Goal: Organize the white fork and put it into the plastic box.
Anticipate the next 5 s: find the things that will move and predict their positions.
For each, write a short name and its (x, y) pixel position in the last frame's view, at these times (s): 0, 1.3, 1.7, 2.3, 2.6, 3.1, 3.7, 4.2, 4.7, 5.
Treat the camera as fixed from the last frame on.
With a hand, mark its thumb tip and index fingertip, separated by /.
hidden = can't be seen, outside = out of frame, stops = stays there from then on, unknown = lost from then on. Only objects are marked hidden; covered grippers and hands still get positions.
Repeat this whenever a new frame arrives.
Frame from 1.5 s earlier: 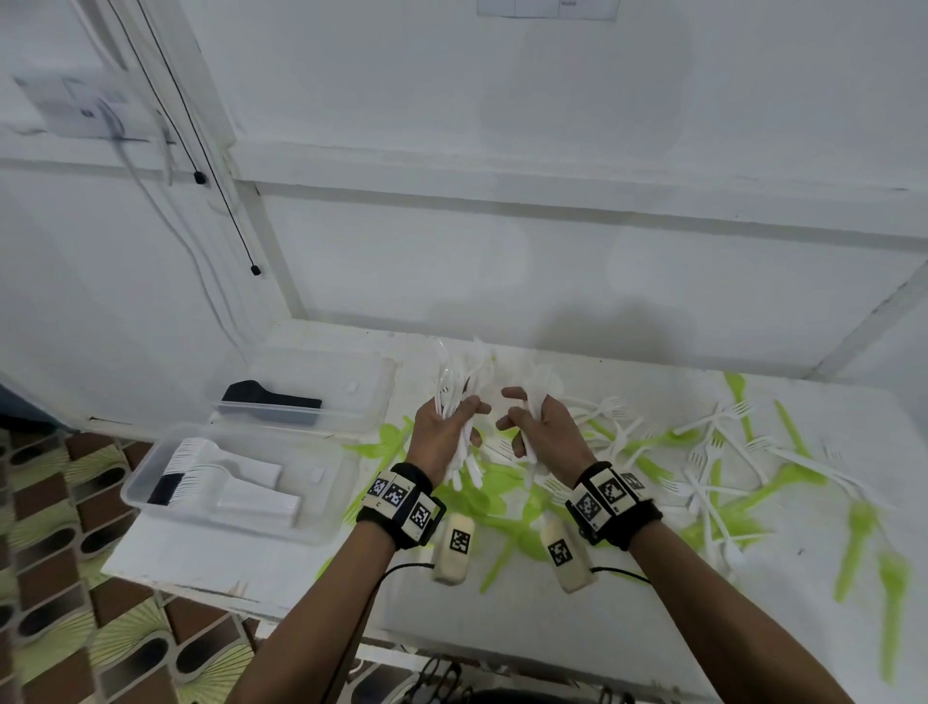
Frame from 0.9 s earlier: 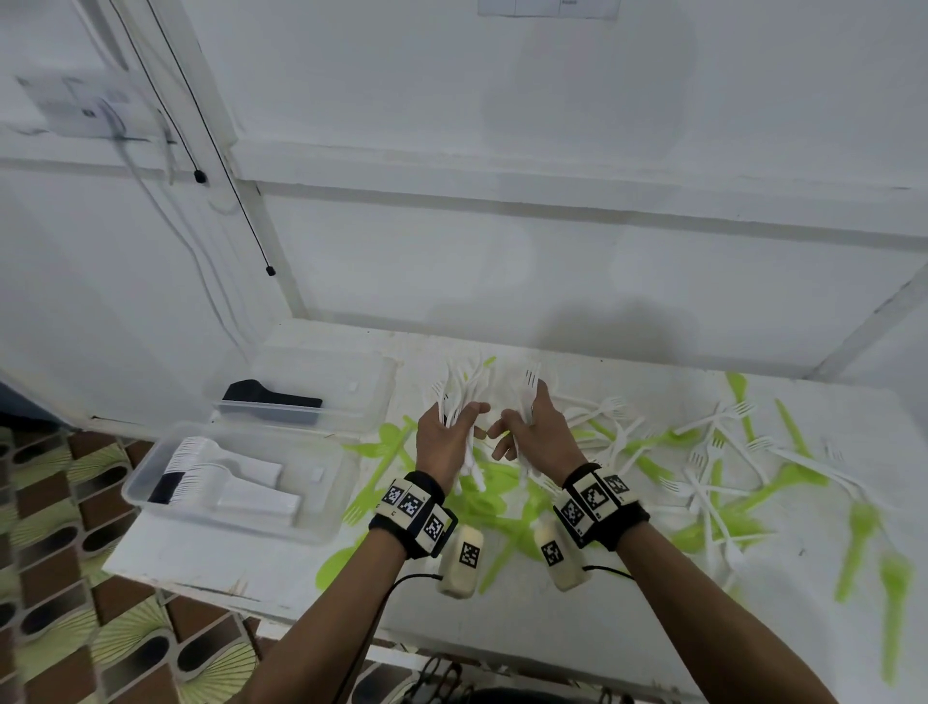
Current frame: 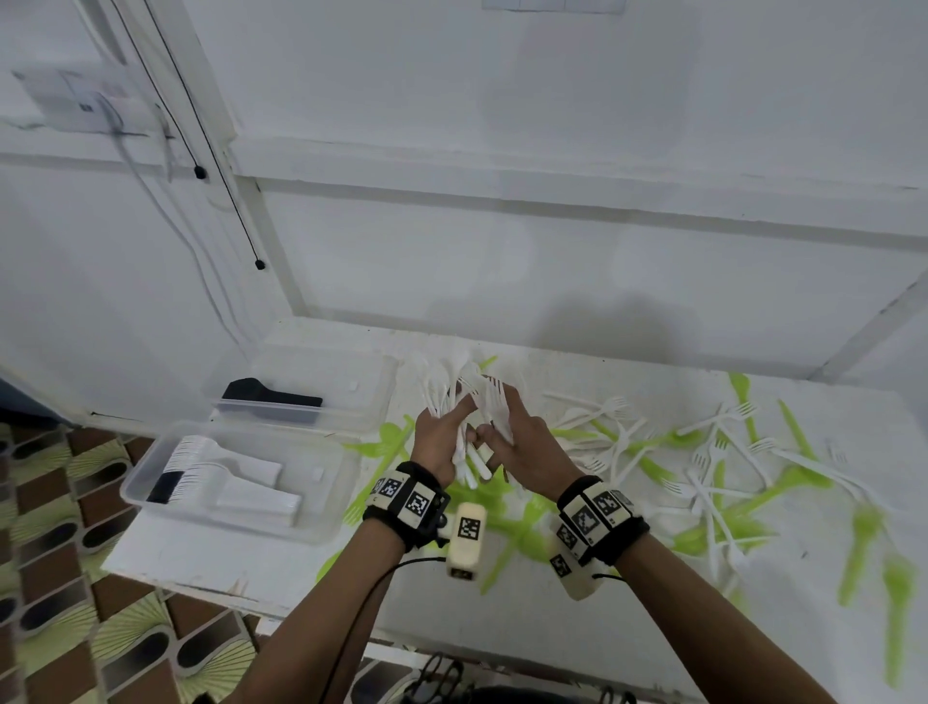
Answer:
stack of white plastic forks: (467, 404) (488, 404) (489, 388) (499, 317) (500, 305) (484, 299) (504, 308) (488, 316) (489, 328) (476, 329)
left hand: (479, 395)/(477, 398) (488, 407)/(493, 398) (482, 389)/(488, 396) (489, 330)/(500, 323) (494, 320)/(507, 314) (482, 305)/(491, 299) (506, 315)/(511, 315) (489, 318)/(500, 320) (505, 328)/(505, 330) (500, 336)/(496, 333)
right hand: (481, 426)/(481, 386) (501, 400)/(502, 420) (505, 394)/(510, 383) (521, 304)/(531, 303) (524, 282)/(531, 278) (512, 274)/(519, 258) (518, 284)/(526, 293) (517, 284)/(503, 306) (512, 305)/(507, 311) (518, 327)/(518, 285)

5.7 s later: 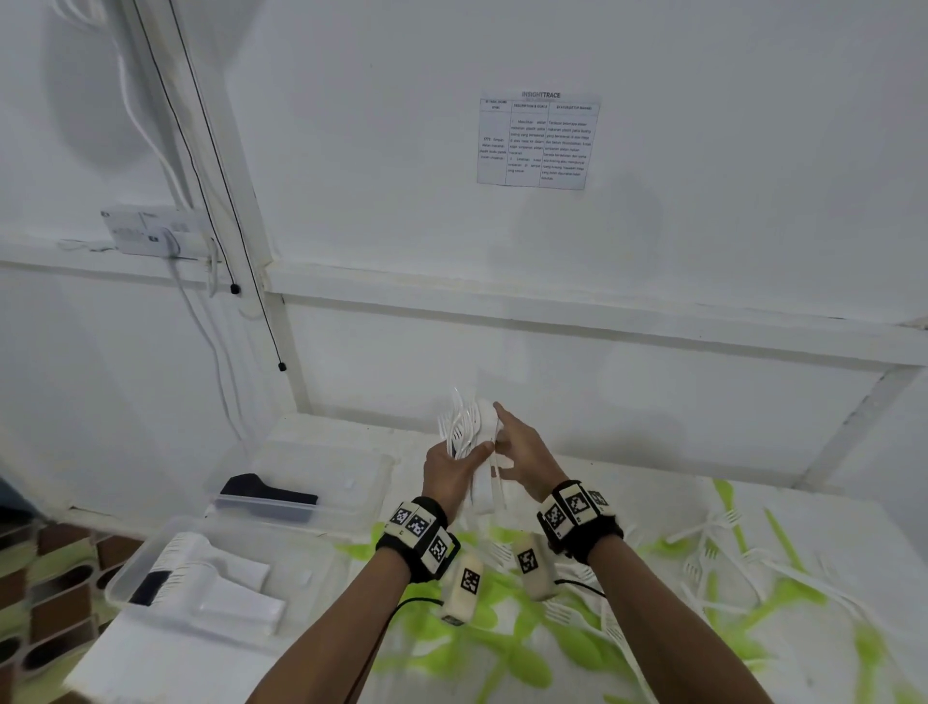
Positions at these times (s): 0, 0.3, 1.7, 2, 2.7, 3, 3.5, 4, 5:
stack of white plastic forks: (476, 435) (483, 433) (496, 435) (504, 442) (500, 443) (499, 449) (511, 451) (514, 459) (516, 462)
left hand: (490, 445)/(487, 441) (483, 441)/(492, 440) (490, 448)/(502, 463) (485, 448)/(493, 469) (478, 466)/(485, 485) (485, 461)/(485, 482) (487, 460)/(491, 479) (480, 467)/(486, 484) (494, 459)/(495, 479)
right hand: (492, 429)/(492, 416) (487, 427)/(498, 407) (505, 417)/(528, 397) (513, 417)/(535, 393) (486, 424)/(510, 405) (472, 446)/(504, 414) (509, 419)/(535, 404) (502, 433)/(519, 416) (511, 431)/(533, 413)

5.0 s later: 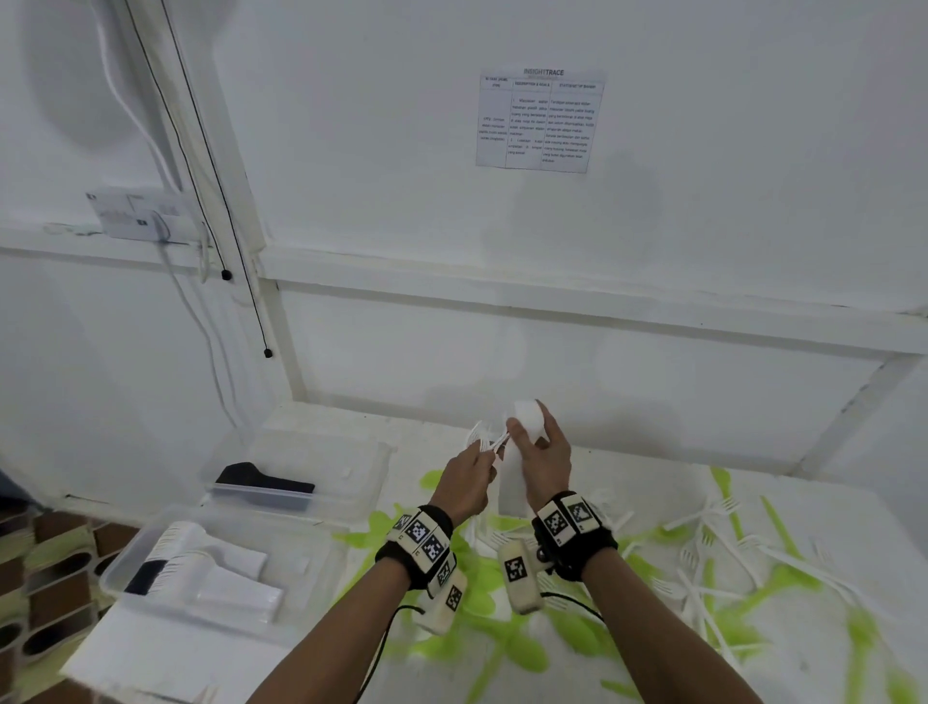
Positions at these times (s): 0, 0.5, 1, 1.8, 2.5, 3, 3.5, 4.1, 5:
stack of white plastic forks: (515, 450) (511, 451) (525, 452) (520, 456) (522, 463) (506, 466) (511, 463) (501, 471) (505, 477)
left hand: (492, 448)/(494, 467) (489, 448)/(485, 481) (472, 455)/(489, 461) (501, 475)/(498, 455) (494, 470)/(510, 450) (468, 454)/(475, 455) (488, 454)/(498, 440) (473, 451)/(467, 439) (488, 469)/(500, 452)
right hand: (510, 420)/(532, 401) (507, 416)/(520, 403) (528, 421)/(540, 406) (505, 436)/(532, 411) (508, 435)/(542, 419) (486, 444)/(505, 416) (491, 427)/(524, 406) (473, 443)/(500, 418) (519, 437)/(532, 427)

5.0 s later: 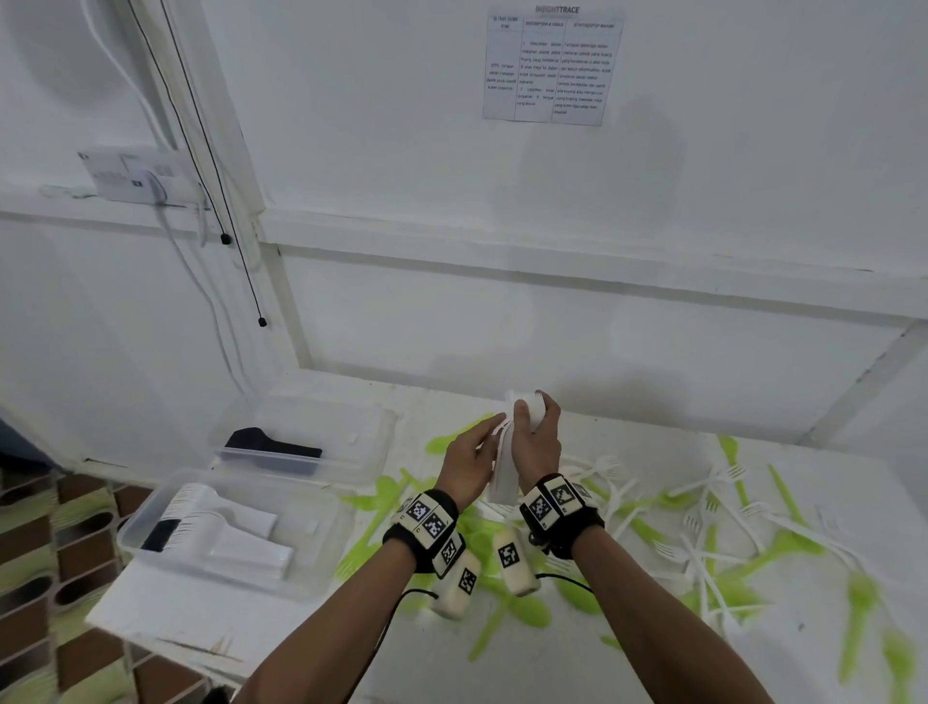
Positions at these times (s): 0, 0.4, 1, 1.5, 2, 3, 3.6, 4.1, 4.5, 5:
stack of white plastic forks: (510, 443) (508, 441) (518, 423) (390, 452) (233, 474) (272, 416) (273, 424) (262, 422) (263, 421) (283, 427)
left hand: (494, 435)/(506, 418) (511, 459)/(503, 416) (513, 487)/(476, 410) (364, 488)/(362, 457) (204, 556)/(131, 503) (255, 447)/(214, 421) (254, 444)/(222, 433) (250, 443)/(221, 430) stops
right hand: (525, 403)/(538, 394) (521, 401)/(529, 390) (488, 424)/(510, 441) (374, 458)/(400, 432) (229, 498)/(256, 459) (275, 429)/(283, 400) (265, 445)/(283, 407) (280, 436)/(276, 420) (282, 426)/(286, 426) (296, 434)/(300, 418)

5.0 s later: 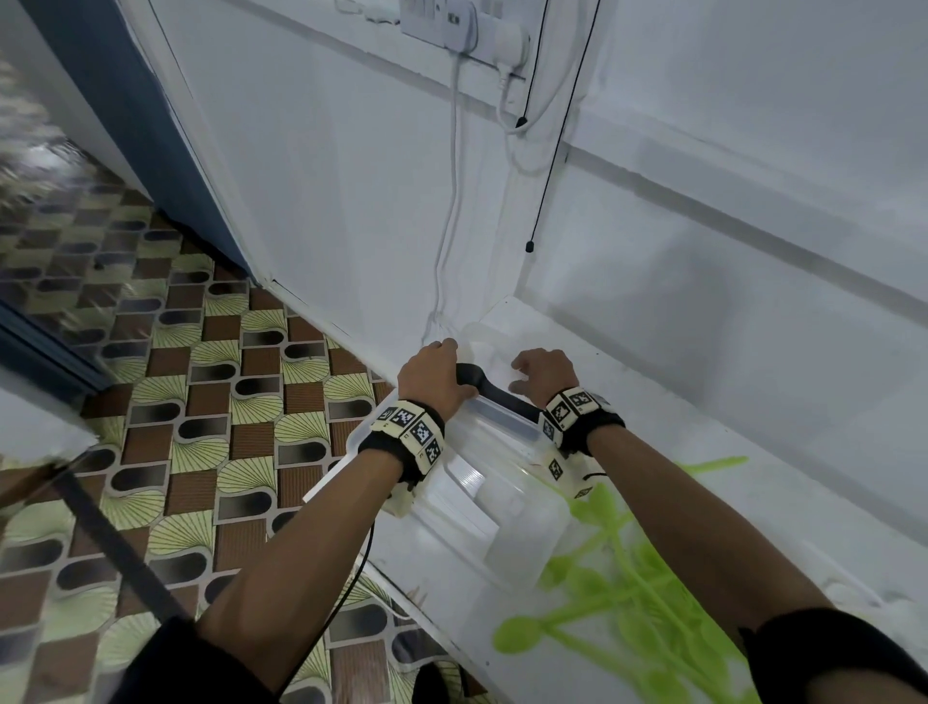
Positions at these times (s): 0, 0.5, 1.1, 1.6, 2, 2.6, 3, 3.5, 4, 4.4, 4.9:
small bunch of white forks: hidden hidden hidden (832, 669) (832, 669) (833, 667) outside outside (874, 692) (881, 683) (868, 685)
left hand: (476, 386)/(452, 355) (477, 392)/(457, 352) (690, 538)/(692, 509) (743, 622)/(751, 614) (741, 640)/(745, 620) (779, 627)/(767, 614) (837, 682)/(847, 670) (836, 697)/(833, 668) (829, 654)/(828, 637) (815, 655)/(822, 666) (784, 646)/(813, 697)
right hand: (512, 386)/(517, 366) (547, 384)/(531, 380) (777, 565)/(756, 551) (825, 677)/(807, 641) (870, 681)/(890, 681) outside outside outside outside (922, 690)/(905, 670) (907, 652)/(893, 635)

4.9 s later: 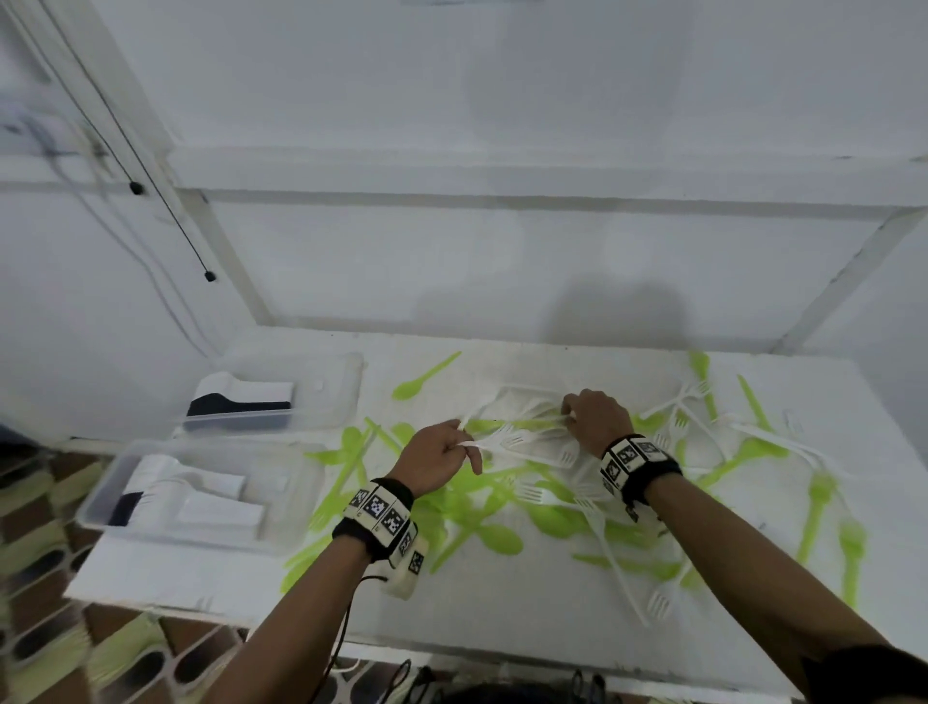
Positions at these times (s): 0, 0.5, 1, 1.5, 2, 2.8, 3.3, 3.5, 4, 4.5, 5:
small bunch of white forks: (490, 443) (524, 421) (541, 424) (500, 401) (457, 411) (517, 421) (525, 425) (503, 419) (454, 417) (494, 404) (526, 420)
white plastic fork: hidden hidden hidden hidden (534, 397) (569, 396) (591, 405) (572, 403) (536, 399) (554, 425) (588, 394)
left hand: (460, 454)/(481, 474) (533, 406)/(537, 431) (559, 437)/(553, 472) (487, 433)/(525, 425) (450, 439)/(478, 450) (518, 456)/(516, 443) (514, 446)/(499, 459) (496, 452)/(485, 461) (453, 432)/(466, 449) (493, 414)/(499, 436) (514, 440)/(500, 434)
right hand: (572, 415)/(568, 411) (564, 425)/(564, 418) (570, 423)/(549, 404) (573, 443)/(554, 442) (541, 443)/(538, 430) (572, 403)/(561, 407) (587, 406)/(573, 409) (567, 406)/(561, 413) (537, 405)/(549, 404) (550, 431)/(556, 435) (594, 411)/(578, 413)

